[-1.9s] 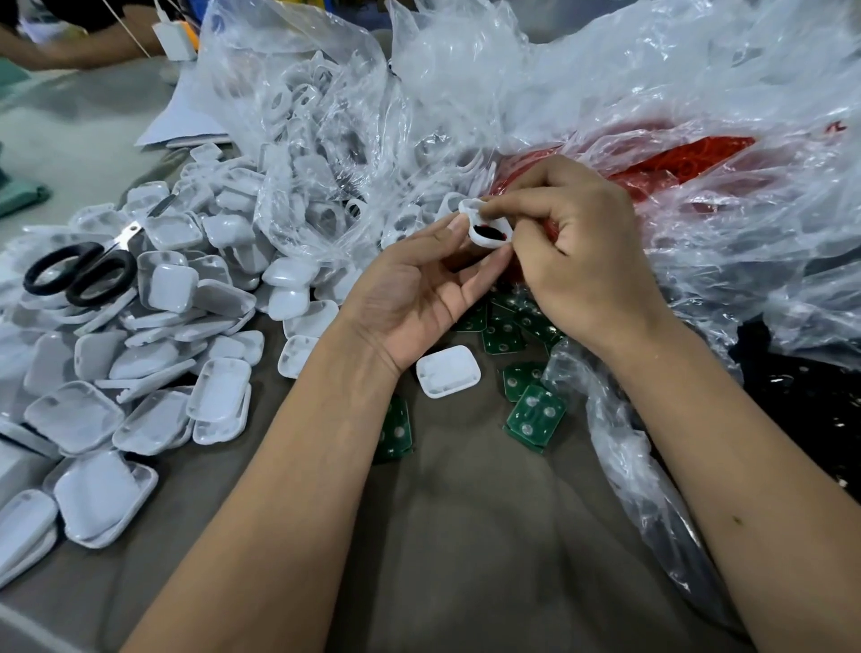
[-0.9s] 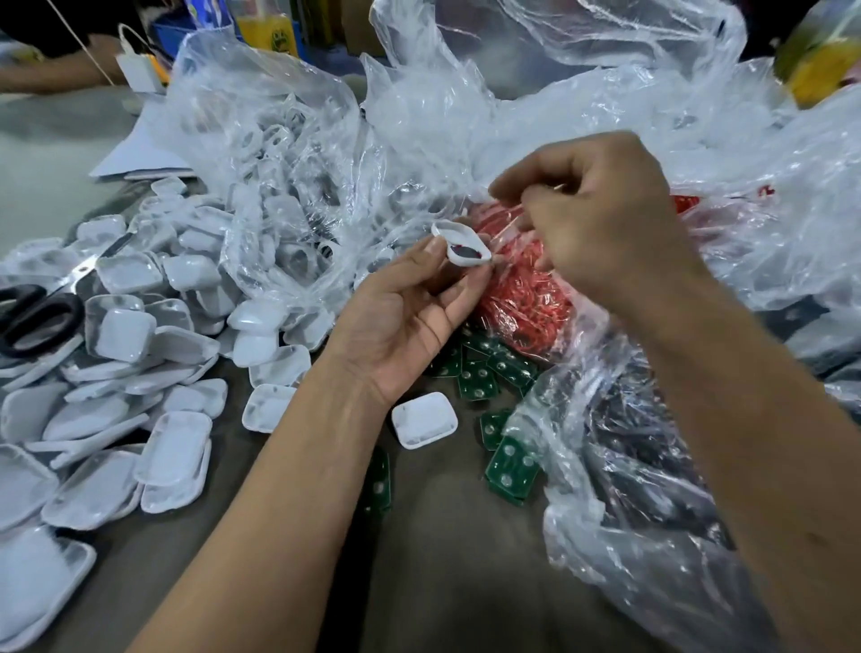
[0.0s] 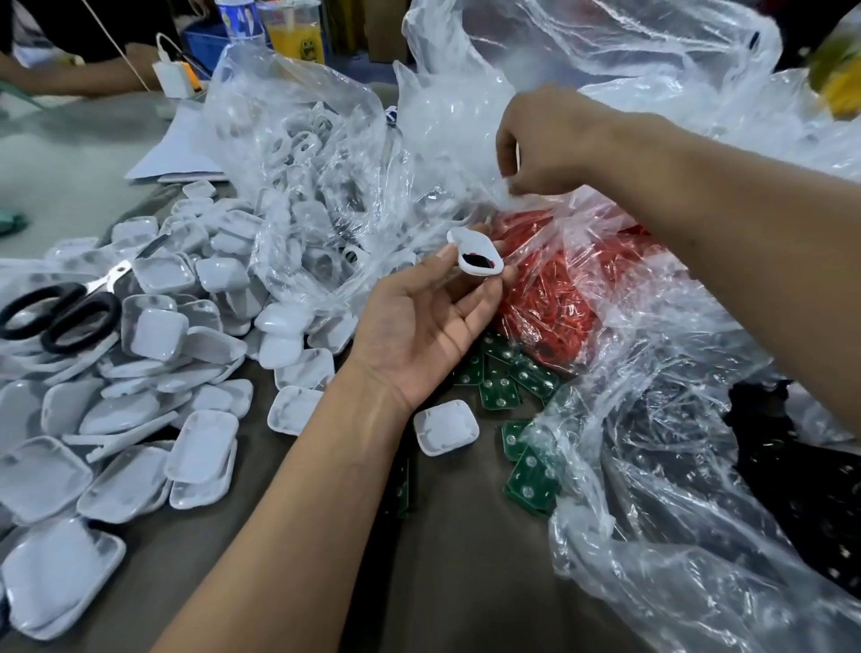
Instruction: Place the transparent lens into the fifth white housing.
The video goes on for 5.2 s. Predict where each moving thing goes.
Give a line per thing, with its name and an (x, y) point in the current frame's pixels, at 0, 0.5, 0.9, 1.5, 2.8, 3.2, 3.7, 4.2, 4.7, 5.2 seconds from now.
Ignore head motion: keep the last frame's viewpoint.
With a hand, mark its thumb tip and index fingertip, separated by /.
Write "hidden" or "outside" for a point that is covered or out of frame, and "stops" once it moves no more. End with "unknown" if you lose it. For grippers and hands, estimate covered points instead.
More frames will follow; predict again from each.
white housing with oval opening: (475, 252) (475, 249) (470, 252) (484, 265) (488, 285) (490, 282) (493, 284) (495, 273) (487, 269) (475, 262)
transparent lens: hidden (553, 149) (526, 218) (542, 239) (499, 266) (496, 273) (497, 278) (496, 270) (488, 266) (475, 260)
left hand: (463, 254)/(485, 242) (462, 254)/(486, 235) (459, 258)/(479, 234) (475, 278)/(488, 250) (512, 318)/(488, 262) (512, 321)/(492, 264) (515, 322)/(499, 265) (509, 306)/(496, 254) (501, 300)/(490, 247) (463, 264)/(490, 248)
right hand: (524, 180)/(511, 186) (559, 160)/(552, 153) (535, 226)/(535, 220) (559, 224)/(550, 258) (505, 259)/(517, 270) (499, 258)/(513, 274) (505, 263)/(521, 286) (569, 214)/(541, 248) (517, 246)/(508, 250) (541, 225)/(536, 222)

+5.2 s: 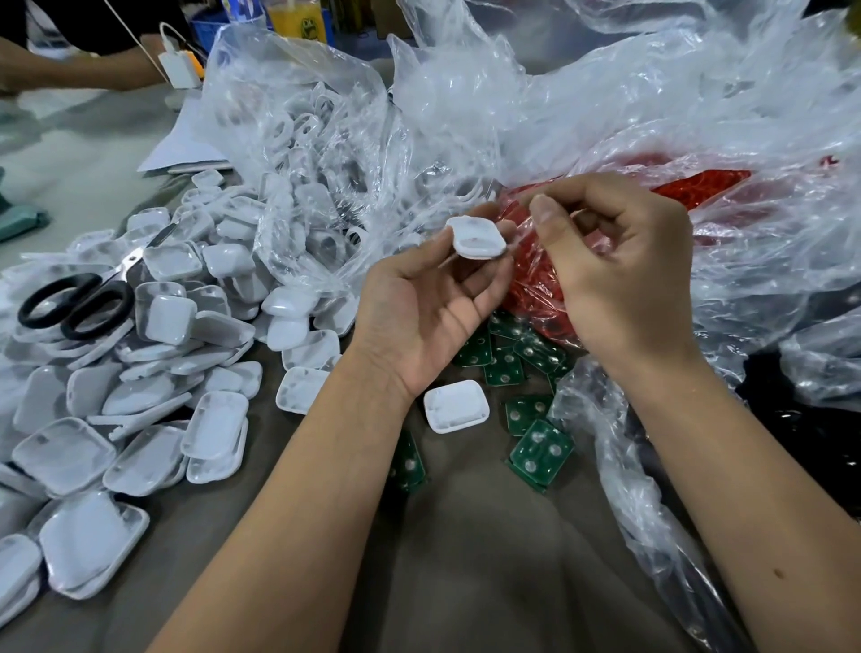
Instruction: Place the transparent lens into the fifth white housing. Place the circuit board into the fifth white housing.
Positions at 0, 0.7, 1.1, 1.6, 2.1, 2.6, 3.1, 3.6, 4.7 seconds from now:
white housing with oval opening: (476, 238) (488, 244) (496, 242) (497, 243) (500, 243) (496, 237) (475, 226) (398, 181) (443, 227)
transparent lens: (476, 236) (488, 244) (496, 242) (497, 243) (500, 244) (496, 237) (475, 226) (398, 179) (443, 224)
left hand: (462, 240)/(492, 223) (485, 249)/(526, 218) (491, 257)/(531, 213) (488, 258)/(529, 217) (490, 257)/(523, 219) (478, 248)/(516, 220) (466, 239)/(491, 195) (391, 199)/(408, 160) (439, 261)/(428, 212)
right hand: (539, 195)/(533, 192) (507, 240)/(508, 235) (507, 239)/(510, 237) (503, 240)/(508, 239) (513, 219)/(514, 222) (529, 190)/(504, 211) (541, 186)/(511, 215) (429, 391)/(430, 369) (486, 230)/(488, 244)

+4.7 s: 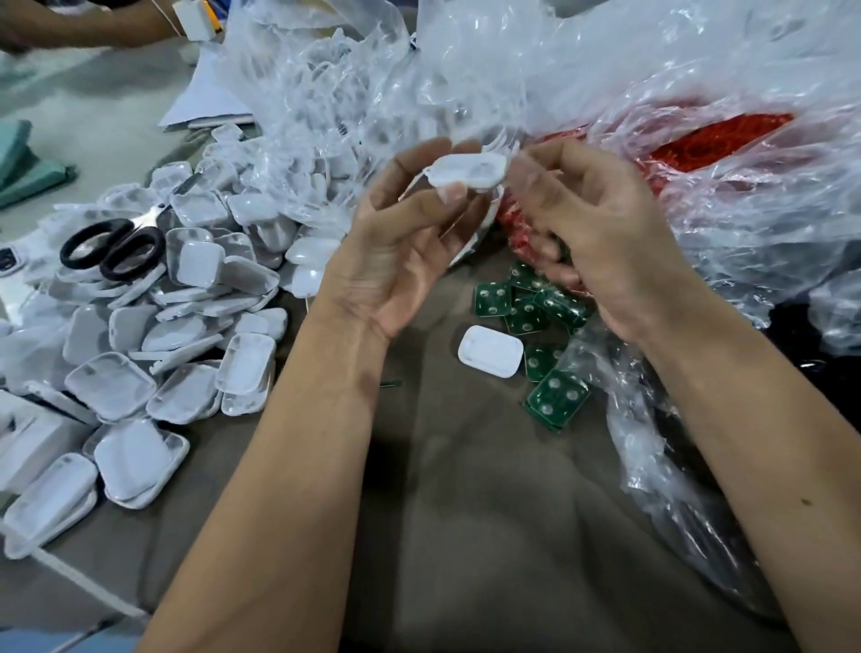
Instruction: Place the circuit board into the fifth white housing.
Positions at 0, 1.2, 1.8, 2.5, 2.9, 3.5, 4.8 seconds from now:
white housing with oval opening: (467, 171) (446, 149) (471, 164) (478, 170) (483, 175) (511, 204) (515, 203)
transparent lens: (467, 168) (446, 147) (471, 164) (478, 170) (485, 175) (511, 205) hidden
green circuit board: (494, 299) (494, 299) (596, 160) (560, 166) (556, 157) (548, 161) (524, 193)
left hand: (462, 206)/(452, 156) (453, 184)/(444, 134) (459, 179)/(483, 146) (465, 177)/(489, 155) (477, 193)/(494, 152) (489, 203)/(523, 192) (496, 201)/(526, 192)
right hand: (512, 171)/(512, 188) (482, 323)/(481, 276) (552, 196)/(575, 169) (567, 180)/(535, 143) (546, 168)/(563, 145) (538, 164)/(559, 134) (520, 186)/(534, 161)

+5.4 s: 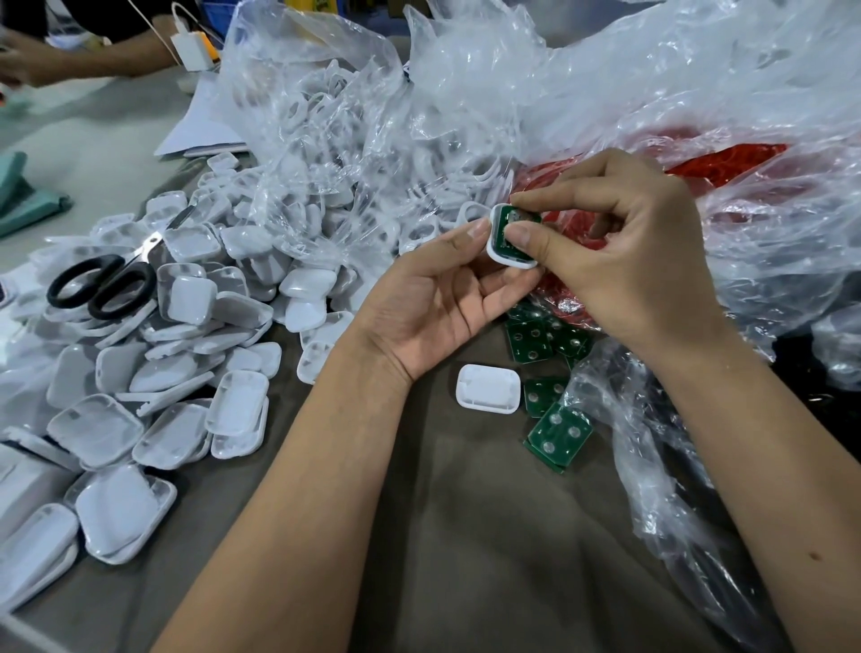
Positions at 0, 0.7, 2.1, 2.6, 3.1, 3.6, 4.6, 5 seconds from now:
white housing with oval opening: (513, 238) (515, 237) (520, 237) (514, 239) (515, 238) (518, 233) (505, 216) (509, 229)
transparent lens: hidden hidden hidden hidden hidden (518, 234) (506, 216) (506, 229)
green circuit board: (518, 233) (519, 236) (523, 236) (518, 238) (523, 236) (576, 175) (567, 170) (535, 205)
left hand: (493, 236)/(520, 227) (494, 236)/(525, 224) (499, 240)/(526, 221) (499, 243)/(520, 226) (500, 243)/(520, 224) (502, 247)/(530, 219) (512, 260)/(492, 200) (526, 262)/(495, 221)
right hand: (513, 222)/(523, 193) (518, 225)/(527, 207) (519, 220)/(527, 206) (512, 244)/(523, 211) (516, 245)/(535, 211) (599, 168)/(601, 138) (573, 181)/(585, 160) (538, 195)/(557, 179)

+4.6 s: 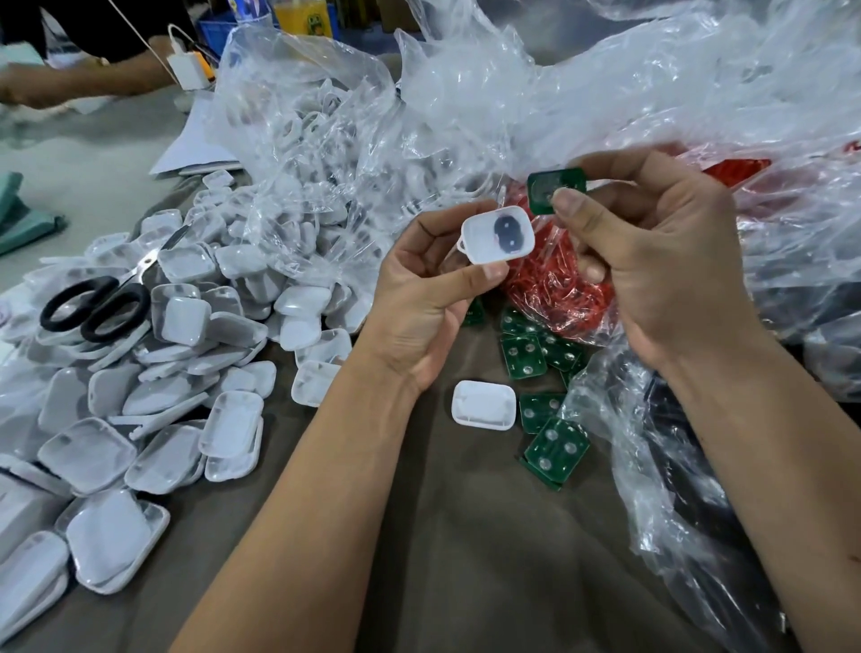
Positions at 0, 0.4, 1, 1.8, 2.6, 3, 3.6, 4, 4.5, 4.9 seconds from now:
white housing with oval opening: (496, 234) (501, 247) (506, 252) (511, 257) (521, 251) stops
green circuit board: (556, 190) (526, 223) (520, 236) (517, 251) (524, 251) (524, 249) stops
left hand: (504, 277)/(484, 218) (518, 279)/(487, 238) (528, 287)/(494, 248) (530, 293)/(499, 250) (523, 287)/(505, 241) (506, 262)/(507, 252) (509, 262)/(508, 247) (507, 265)/(504, 251) (504, 261)/(500, 249) (508, 259)/(507, 243)
right hand: (562, 200)/(573, 180) (529, 214)/(546, 198) (524, 225)/(538, 209) (517, 231)/(532, 234) (521, 254)/(532, 242) (526, 247)/(534, 236) (533, 239)/(536, 233) (532, 246)/(526, 233) (535, 253)/(525, 233) (520, 244)/(526, 237)

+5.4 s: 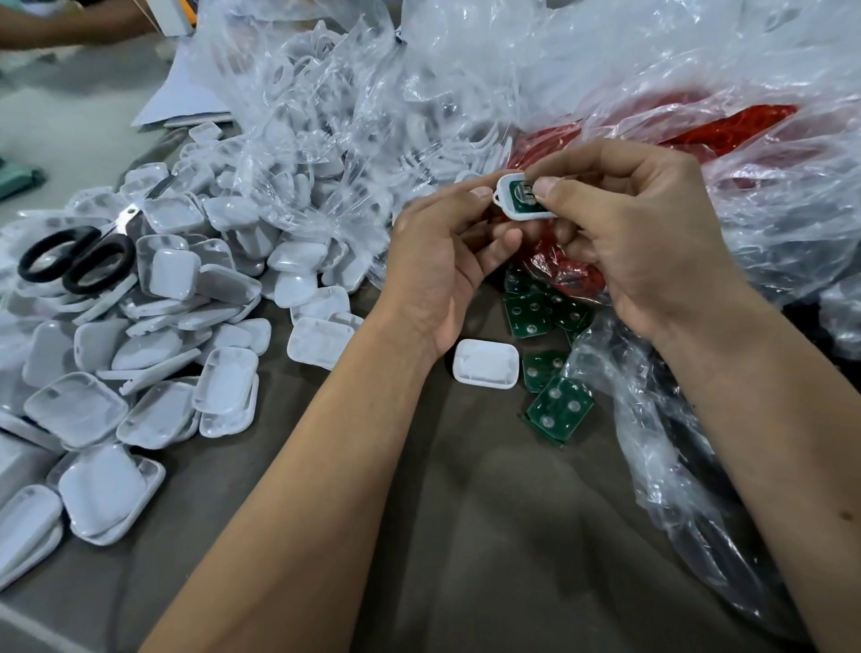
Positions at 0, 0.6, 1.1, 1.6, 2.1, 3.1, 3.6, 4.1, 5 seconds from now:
white housing with oval opening: (526, 197) (527, 200) (529, 201) (530, 207) (530, 206) (489, 171) (493, 189) (508, 195) (511, 201)
green circuit board: (529, 195) (529, 199) (529, 201) (531, 205) (533, 205) (487, 170) (493, 188) (507, 196) (511, 204)
left hand: (485, 206)/(516, 192) (501, 212)/(528, 196) (504, 222)/(522, 198) (511, 225)/(523, 200) (480, 218)/(519, 200) (447, 146)/(526, 161) (462, 147)/(533, 168) (473, 152)/(535, 183) (482, 159)/(537, 195)
right hand: (537, 188)/(533, 179) (533, 187)/(537, 185) (524, 187)/(532, 189) (511, 201)/(526, 196) (517, 197)/(530, 190) (572, 116)/(550, 146) (521, 156)/(509, 152) (513, 180)/(520, 162) (516, 192)/(529, 180)

